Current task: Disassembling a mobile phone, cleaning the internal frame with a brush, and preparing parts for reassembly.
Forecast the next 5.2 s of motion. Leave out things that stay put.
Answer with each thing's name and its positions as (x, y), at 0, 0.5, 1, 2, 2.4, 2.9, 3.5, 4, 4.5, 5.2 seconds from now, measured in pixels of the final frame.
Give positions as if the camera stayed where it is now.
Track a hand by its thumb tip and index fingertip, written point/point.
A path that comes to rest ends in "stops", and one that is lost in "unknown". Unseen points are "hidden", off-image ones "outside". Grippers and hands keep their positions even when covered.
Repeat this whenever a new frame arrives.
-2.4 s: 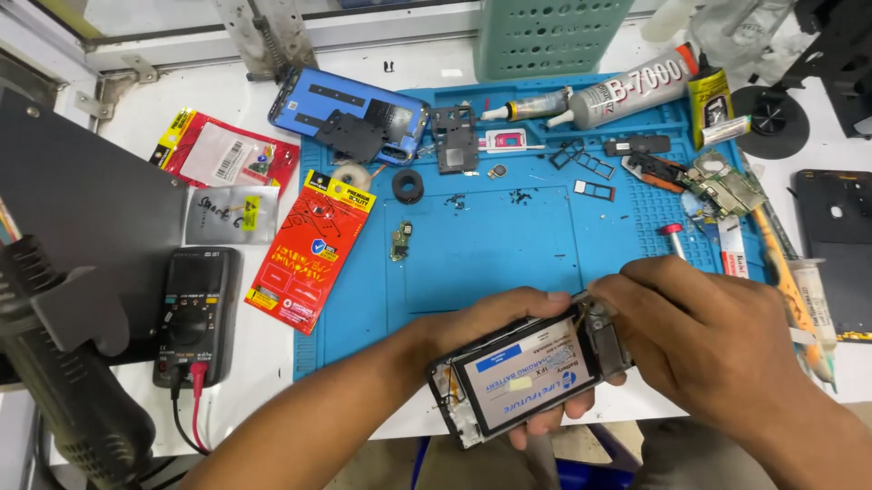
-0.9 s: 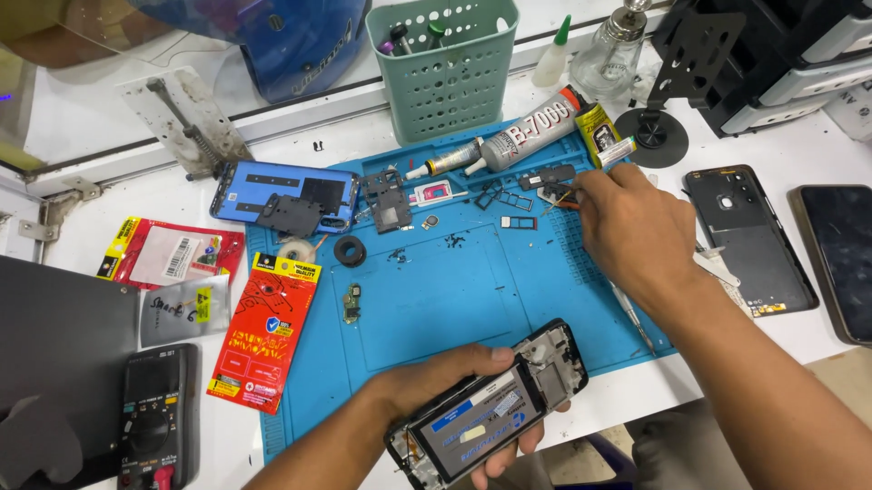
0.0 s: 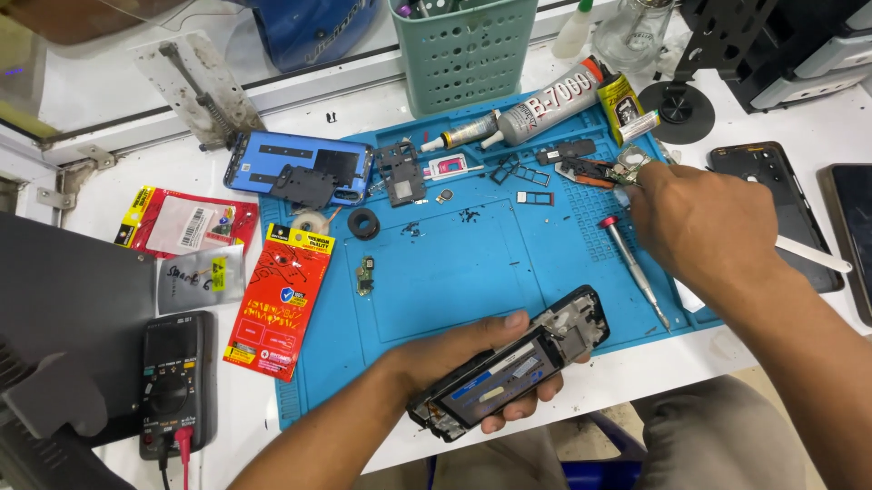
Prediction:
opened phone frame with battery: (510, 365) (511, 360) (468, 319) (492, 316) (477, 311) (474, 306) (488, 310) stops
metal tweezers: (793, 248) (799, 251) (679, 335) (601, 288) (608, 296) stops
black smartphone in a case: (853, 238) (853, 238) (853, 238) (853, 238) (853, 238) (853, 238) (853, 238) outside outside outside
small thin flex cable: (602, 181) (604, 200) hidden hidden hidden hidden hidden hidden hidden hidden
left hand: (522, 319)/(583, 358) (517, 306)/(581, 348) (475, 347)/(516, 314) (498, 324)/(539, 297) (476, 340)/(520, 281) (467, 300)/(530, 255) (483, 309)/(540, 261) (483, 314)/(539, 262) stops
right hand: (640, 191)/(665, 200) (637, 190)/(670, 203) (618, 230)/(611, 237) (590, 274)/(603, 243) (623, 319)/(636, 286) (747, 300)/(755, 272) (870, 319)/outside outside outside outside

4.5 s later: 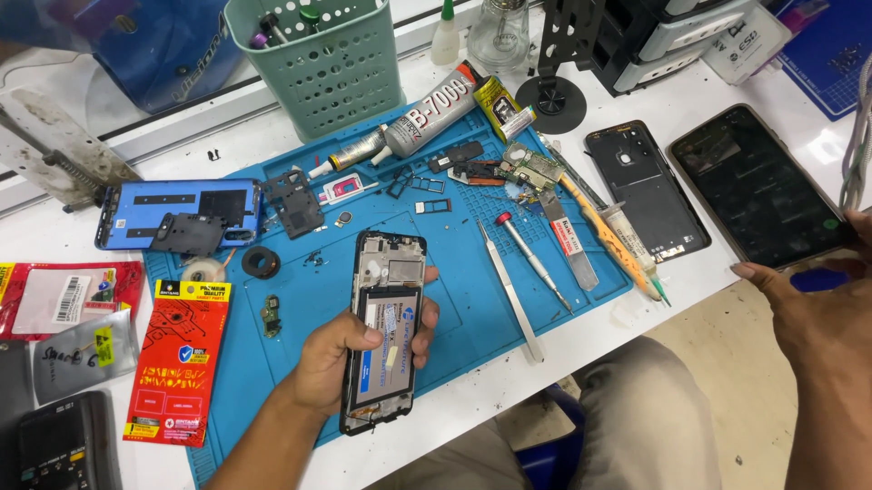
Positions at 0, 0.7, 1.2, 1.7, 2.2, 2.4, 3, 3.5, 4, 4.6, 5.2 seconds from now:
black smartphone in a case: (760, 188) (750, 191) (751, 190) (759, 190) (747, 192) (751, 191) (754, 191) (751, 190) (755, 195) (745, 193) (740, 192)
right hand: (744, 257)/(853, 211) (744, 257)/(852, 213) (744, 261)/(859, 216) (744, 260)/(859, 216) (746, 256)/(828, 254) (746, 256)/(826, 260) (746, 259)/(811, 289) (743, 257)/(815, 257) (750, 263)/(841, 223) (746, 256)/(831, 224) (735, 255)/(822, 233)

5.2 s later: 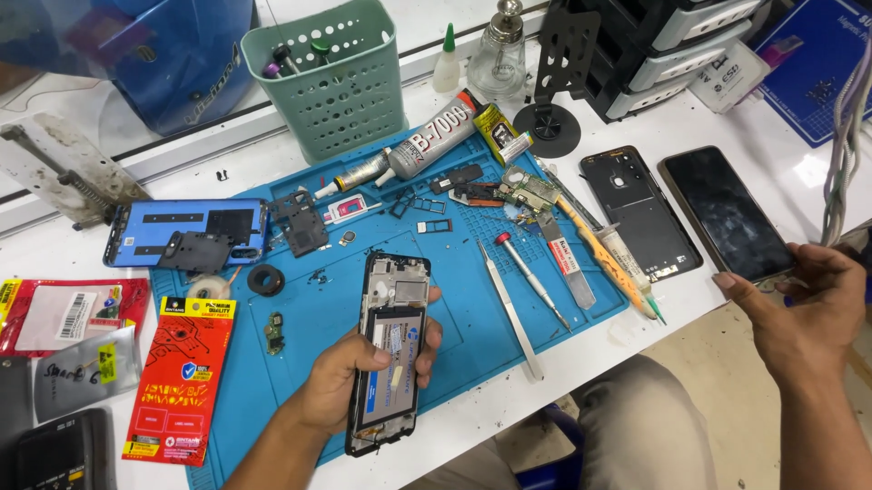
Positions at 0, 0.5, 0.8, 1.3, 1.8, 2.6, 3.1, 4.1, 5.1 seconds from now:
opened phone frame with battery: (390, 353) (390, 351) (390, 351) (389, 352) (389, 353) (391, 354) (390, 354) (376, 340) (372, 341)
black smartphone in a case: (726, 215) (728, 216) (734, 212) (732, 217) (728, 218) (685, 227) stops
left hand: (387, 358)/(435, 292) (387, 358)/(435, 291) (387, 359)/(435, 292) (387, 359)/(436, 295) (387, 359)/(435, 293) (390, 358)/(437, 293) (389, 357)/(436, 292) (356, 297)/(421, 282) (353, 299)/(408, 275)
right hand: (725, 275)/(806, 255) (732, 278)/(812, 259) (735, 282)/(787, 286) (731, 286)/(763, 259) (730, 285)/(759, 259) (731, 289)/(765, 258) (731, 288)/(797, 246) (618, 380)/(646, 357) (577, 324)/(582, 306)

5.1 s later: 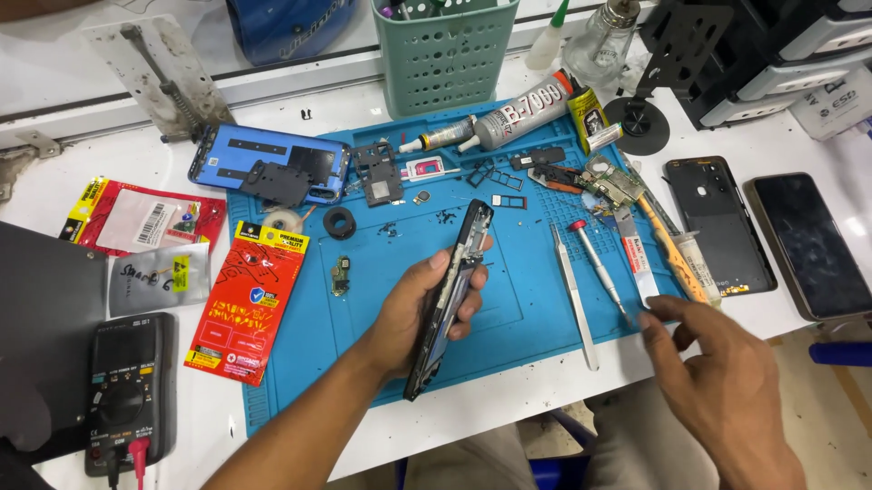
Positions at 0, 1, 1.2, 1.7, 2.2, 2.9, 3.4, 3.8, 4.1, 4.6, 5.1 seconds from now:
opened phone frame with battery: (448, 299) (481, 315) (485, 316) (483, 314) (485, 322) stops
orange toothbrush: (672, 252) (730, 259) (685, 296) (592, 324) (615, 311) (543, 344) (601, 331) (608, 302) (537, 356) (537, 358) (558, 321)
left hand: (442, 254)/(491, 243) (478, 297)/(500, 246) (481, 307)/(506, 250) (475, 305)/(497, 251) (475, 314)/(502, 257) (469, 315)/(498, 262) (471, 318)/(510, 262) (468, 316)/(503, 261) (470, 316)/(504, 263) stops
right hand: (647, 324)/(651, 308) (735, 301)/(756, 302) (689, 377)/(708, 318) (612, 390)/(615, 326) (630, 379)/(643, 320) (597, 397)/(574, 340) (629, 382)/(641, 344) (639, 363)/(643, 312) (588, 425)/(567, 356) (600, 430)/(573, 361) (608, 409)/(591, 331)

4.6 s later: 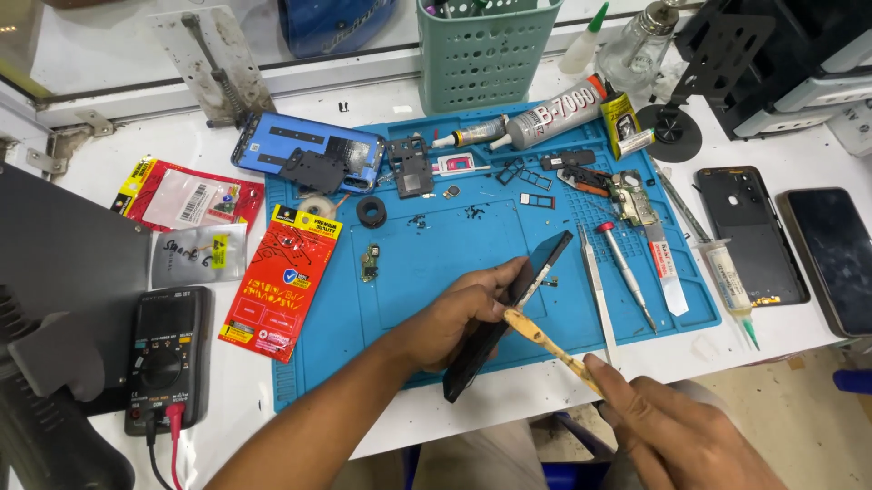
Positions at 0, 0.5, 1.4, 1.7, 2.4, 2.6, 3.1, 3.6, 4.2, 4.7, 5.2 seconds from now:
opened phone frame with battery: (508, 316) (507, 316) (502, 317) (505, 318) (501, 318) (504, 320) (502, 321) (509, 322) (489, 311) stops
orange toothbrush: (559, 354) (580, 318) (634, 294) (645, 295) (551, 351) (592, 311) (580, 321) (708, 311) (689, 261) (694, 279) (694, 279)
left hand: (496, 308)/(531, 259) (497, 309)/(533, 261) (494, 308)/(529, 259) (496, 310)/(528, 259) (492, 311)/(529, 261) (496, 311)/(531, 262) (493, 314)/(531, 262) (501, 313)/(538, 263) (512, 306)/(545, 264) stops
right hand: (620, 426)/(596, 357) (628, 406)/(616, 328) (654, 369)/(666, 304) (664, 372)/(678, 306) (608, 422)/(581, 356) (631, 386)/(618, 316) (618, 398)/(602, 367) (704, 380)/(719, 320) (699, 305)/(705, 276) (818, 318)/(852, 293) (822, 309)/(862, 322)

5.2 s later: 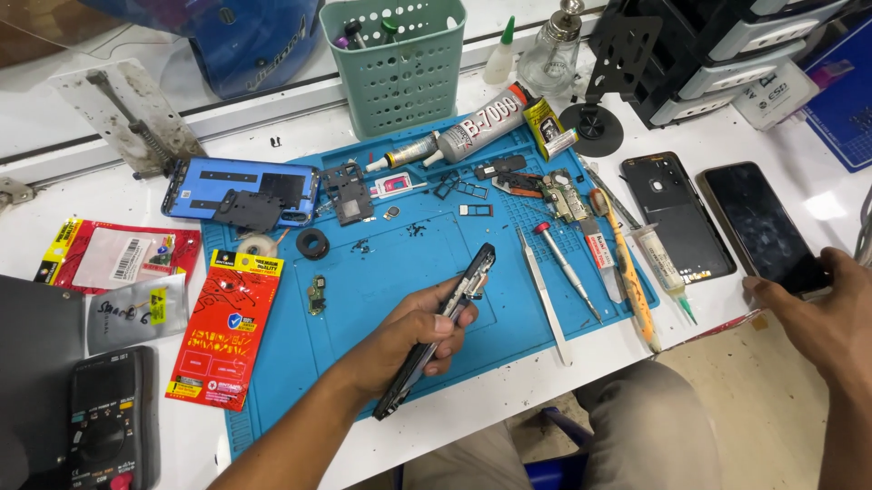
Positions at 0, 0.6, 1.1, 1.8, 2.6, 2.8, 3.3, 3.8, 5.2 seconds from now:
black smartphone in a case: (763, 229) (770, 277) (793, 287) (810, 212) (783, 223) stops
right hand: (755, 279)/(791, 286) (811, 299)/(789, 293) (870, 283)/(794, 279) (753, 304)/(803, 209) (735, 303)/(788, 222) (732, 309)/(787, 217) (771, 300)/(790, 195) (766, 294)/(769, 200) (822, 252)/(739, 212)

